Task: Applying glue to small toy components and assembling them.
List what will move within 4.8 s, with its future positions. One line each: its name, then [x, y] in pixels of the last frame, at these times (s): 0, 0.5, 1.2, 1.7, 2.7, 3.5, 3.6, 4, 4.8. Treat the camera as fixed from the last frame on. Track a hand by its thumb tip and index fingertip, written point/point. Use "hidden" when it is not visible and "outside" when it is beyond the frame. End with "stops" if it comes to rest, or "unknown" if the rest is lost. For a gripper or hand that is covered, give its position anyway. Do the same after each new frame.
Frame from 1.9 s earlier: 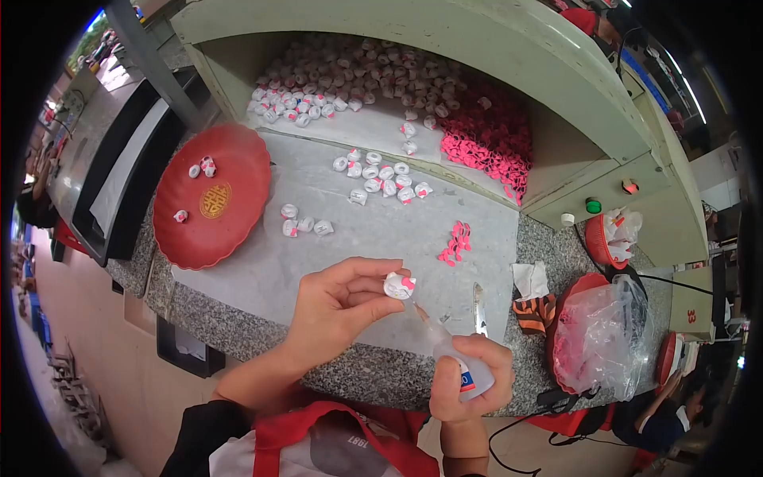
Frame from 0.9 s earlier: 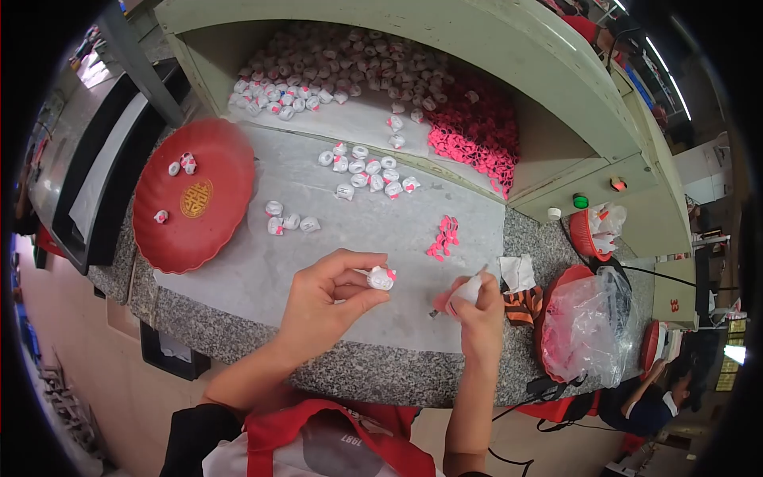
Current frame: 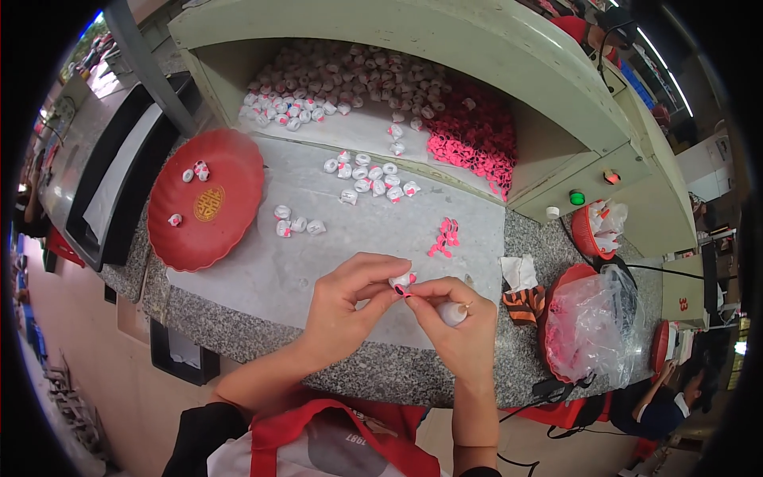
clear glue bottle: [452, 312] [447, 316] [446, 315] [453, 317] [422, 297] [449, 346] [452, 344] [447, 345] [450, 350]
white toy cat head: [402, 280] [402, 287] [404, 289] [408, 294] [192, 179] stops
white toy cat head: [298, 224] [298, 224] [298, 224] [298, 224] hidden [378, 272] [383, 272] stops
left hand: [391, 294]/[404, 263] [394, 298]/[406, 270] [396, 298]/[408, 273] [396, 294]/[398, 267] [295, 226]/[308, 208] [381, 291]/[383, 258] stops
right hand: [411, 300]/[418, 290] [409, 301]/[415, 286] [409, 302]/[420, 287] [412, 307]/[426, 285] [405, 304]/[421, 276] [431, 339]/[447, 319] [432, 335]/[447, 316] [430, 334]/[444, 315] [431, 341]/[444, 322]

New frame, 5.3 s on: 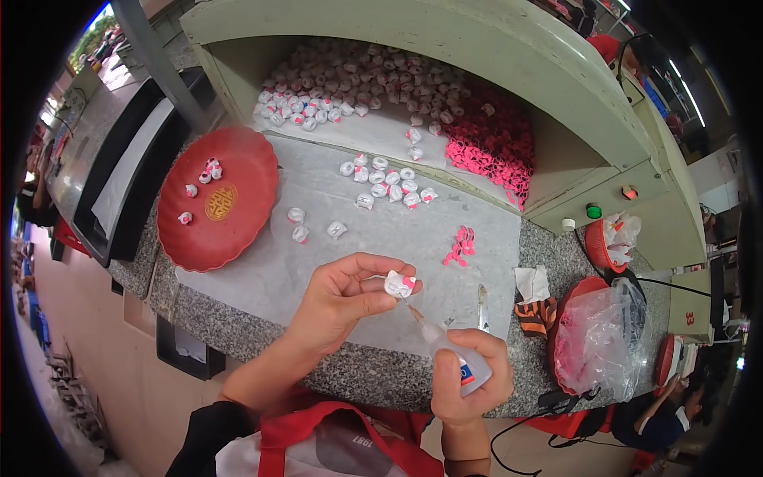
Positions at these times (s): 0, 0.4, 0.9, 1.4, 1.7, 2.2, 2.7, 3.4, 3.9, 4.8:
clear glue bottle: [460, 364] [482, 275] [456, 261] [463, 319] [465, 316] [459, 321] [453, 319] [538, 309] [568, 328] [502, 343]
white toy cat head: [399, 284] [404, 280] [396, 279] [409, 280] [422, 289] [421, 298] [413, 297] [425, 298] [439, 301] [438, 324]
pink toy sunglasses: hidden hidden hidden [414, 297] [414, 296] hidden hidden [420, 293] [431, 295] [431, 325]
white tissue: [532, 283] [532, 283] [532, 283] [532, 283] [532, 283] [532, 283] [532, 283] [531, 282] [549, 289] [461, 323]
orange and black striped cloth: [535, 316] [535, 316] [535, 316] [535, 316] [535, 316] [535, 316] [535, 316] [535, 316] [528, 304] [526, 301]
left hand: [392, 301]/[398, 266] [396, 297]/[401, 266] [390, 296]/[394, 263] [405, 296]/[407, 268] [407, 307]/[415, 276] [410, 309]/[423, 282] [403, 307]/[414, 281] [402, 284]/[423, 281] [416, 290]/[431, 291] [417, 314]/[435, 306]
right hand: [442, 353]/[455, 336] [469, 271]/[472, 259] [448, 258]/[457, 253] [425, 302]/[430, 294] [428, 300]/[435, 294] [421, 310]/[432, 299] [417, 309]/[427, 299] [539, 300]/[550, 298] [556, 305]/[557, 304] [467, 324]/[477, 308]

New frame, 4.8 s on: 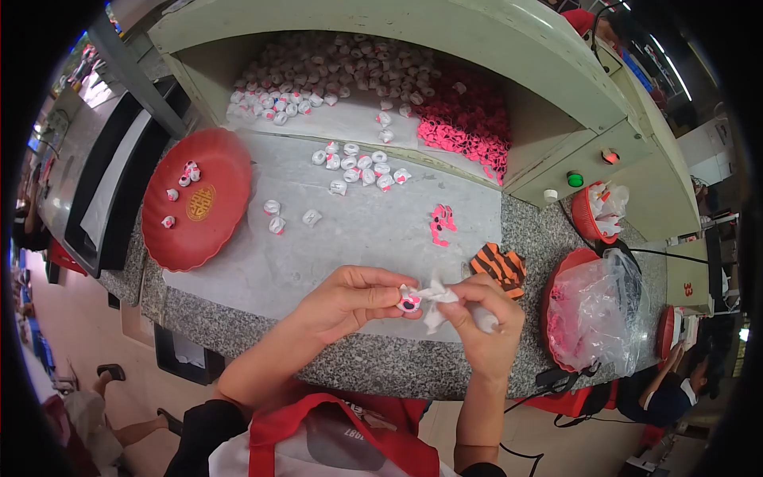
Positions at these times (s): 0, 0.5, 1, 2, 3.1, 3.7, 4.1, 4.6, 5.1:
clear glue bottle: [484, 318] [434, 334] [443, 325] [445, 304] [471, 282] [479, 323] [431, 351] stops
white toy cat head: [409, 301] [401, 284] [398, 281] [396, 285] [179, 206] stops
white toy cat head: [311, 217] [311, 217] [311, 217] [311, 217] [360, 271] [384, 270] [373, 270] stops
white tissue: [436, 299] [404, 309] [403, 297] [547, 245] stops
left hand: [393, 295]/[413, 286] [382, 287]/[398, 265] [384, 289]/[393, 263] [378, 286]/[387, 272] [342, 261]/[368, 248] [385, 291]/[385, 252] [374, 289]/[370, 252] stops
right hand: [446, 301]/[454, 284] [407, 314]/[416, 307] [408, 306]/[417, 289] [392, 299]/[408, 275] [466, 287]/[477, 271] [464, 322]/[481, 294] [411, 342]/[436, 319] stops

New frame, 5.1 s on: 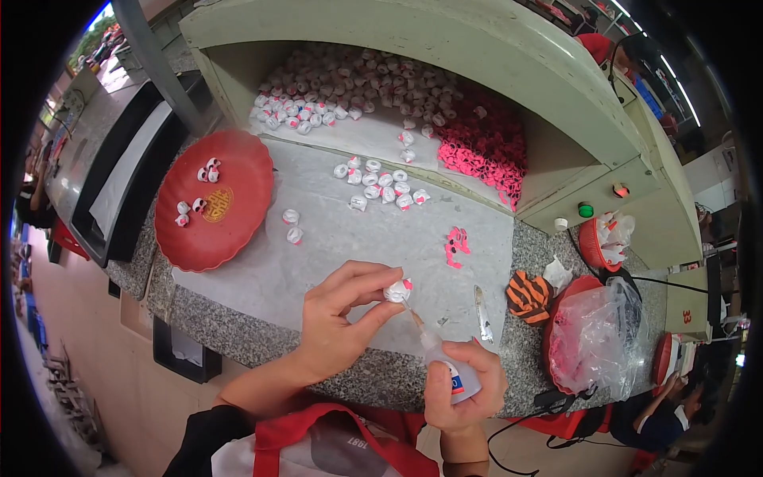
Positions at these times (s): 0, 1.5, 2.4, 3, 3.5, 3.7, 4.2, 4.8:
clear glue bottle: [452, 371] [497, 294] [459, 320] [459, 323] [455, 328] [461, 325] [450, 320] [400, 298]
white toy cat head: [398, 290] [399, 288] [411, 293] [414, 300] [419, 301] [416, 312] [407, 306] [185, 208]
left hand: [393, 305]/[399, 272] [394, 304]/[399, 269] [401, 312]/[410, 278] [406, 309]/[420, 286] [405, 308]/[409, 277] [407, 329]/[411, 295] [398, 322]/[399, 294] [266, 221]/[268, 207]
right hand: [432, 361]/[456, 343] [479, 284]/[483, 274] [420, 307]/[430, 296] [420, 311]/[429, 297] [418, 314]/[433, 297] [417, 321]/[435, 305] [409, 313]/[420, 294] [377, 301]/[389, 280]

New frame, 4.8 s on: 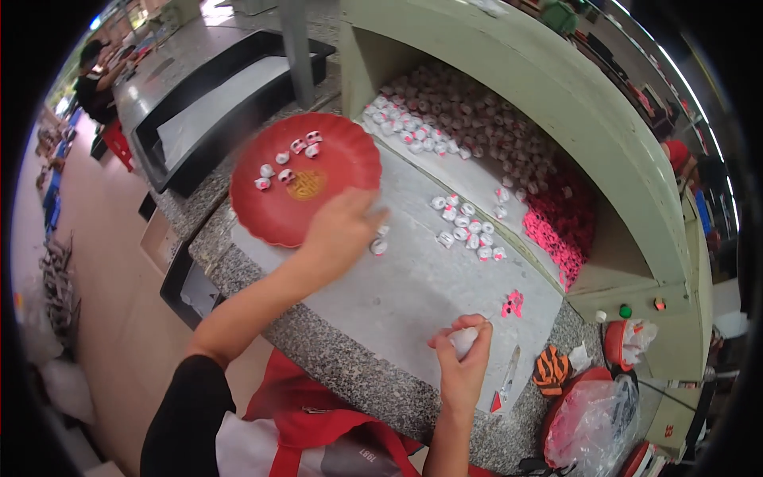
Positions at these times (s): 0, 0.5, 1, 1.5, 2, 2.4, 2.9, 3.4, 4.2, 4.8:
clear glue bottle: [463, 341] [495, 369] [502, 417] [492, 413] [495, 415] [496, 420] [500, 417] [496, 413] [515, 327] [507, 312]
white toy cat head: [383, 230] [422, 271] [477, 331] [477, 336] [477, 335] [482, 336] [481, 334] [483, 339] [468, 332] [476, 336]
left hand: [364, 222]/[370, 210] [392, 251]/[402, 243] [465, 344]/[479, 317] [464, 347]/[479, 320] [460, 344]/[476, 322] [468, 347]/[481, 318] [465, 348]/[476, 318] [466, 350]/[480, 322] [452, 343]/[463, 315] [459, 346]/[471, 320]
right hand: [442, 336]/[459, 321] [482, 370]/[505, 354] [484, 408]/[517, 394] [476, 402]/[505, 389] [480, 405]/[504, 392] [481, 413]/[503, 397] [485, 406]/[511, 393] [485, 404]/[507, 390] [501, 321]/[512, 316] [503, 313]/[513, 309]

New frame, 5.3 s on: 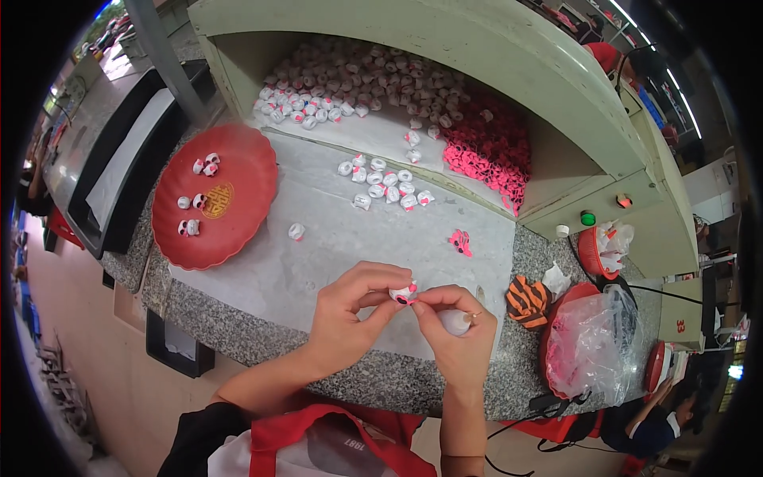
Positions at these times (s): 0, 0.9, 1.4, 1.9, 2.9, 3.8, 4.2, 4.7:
clear glue bottle: [454, 321] [456, 333] [447, 337] [453, 324] [449, 323] [445, 374] [443, 378] [447, 381]
white toy cat head: [403, 291] [414, 305] [411, 299] [401, 308] [197, 164] stops
white toy cat head: [296, 231] [296, 231] [296, 231] [296, 231] [357, 269] [388, 294] stops
left hand: [394, 304]/[405, 277] [406, 319]/[418, 290] [395, 295]/[404, 276] [393, 323]/[393, 298] [354, 282]/[366, 256] [386, 311]/[385, 279] stops
right hand: [417, 307]/[423, 298] [419, 319]/[428, 301] [417, 318]/[430, 296] [410, 314]/[418, 301] [425, 320]/[452, 295] [425, 363]/[449, 344] [423, 366]/[445, 348] [427, 369]/[444, 351]

